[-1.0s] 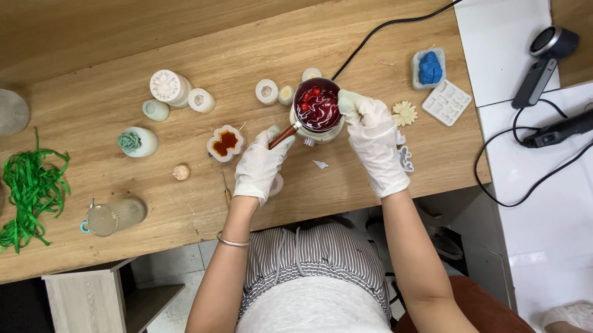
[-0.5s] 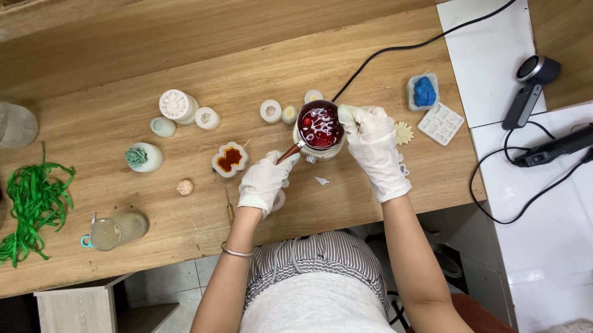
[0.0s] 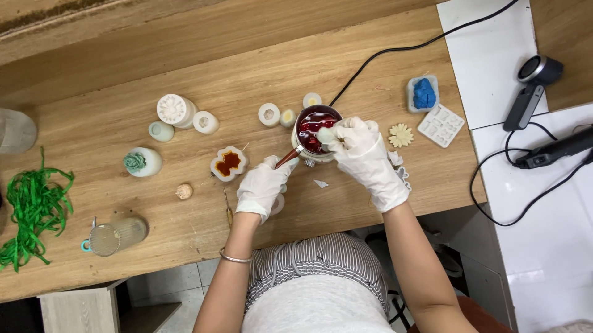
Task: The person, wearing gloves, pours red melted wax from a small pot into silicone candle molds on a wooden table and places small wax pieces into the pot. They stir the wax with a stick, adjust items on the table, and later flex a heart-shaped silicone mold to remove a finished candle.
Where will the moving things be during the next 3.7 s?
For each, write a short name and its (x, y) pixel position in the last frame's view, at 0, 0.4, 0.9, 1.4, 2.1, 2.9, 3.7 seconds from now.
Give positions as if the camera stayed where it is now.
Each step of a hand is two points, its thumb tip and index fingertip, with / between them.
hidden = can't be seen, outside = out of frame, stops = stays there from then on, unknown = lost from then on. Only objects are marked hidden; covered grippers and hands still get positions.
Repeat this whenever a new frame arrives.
thin stirring stick: (316, 135) (331, 130) (328, 136) (327, 132) (327, 134) (293, 150) (313, 147)
left hand: (296, 159)/(286, 176) (296, 159)/(285, 176) (298, 159)/(287, 176) (298, 161)/(287, 176) (286, 154)/(265, 144) (271, 199)/(234, 176) (291, 175)/(258, 132)
right hand: (325, 136)/(327, 135) (338, 128)/(342, 123) (336, 139)/(340, 136) (336, 136)/(338, 132) (336, 136)/(335, 134) (299, 156)/(299, 150) (319, 165)/(322, 146)

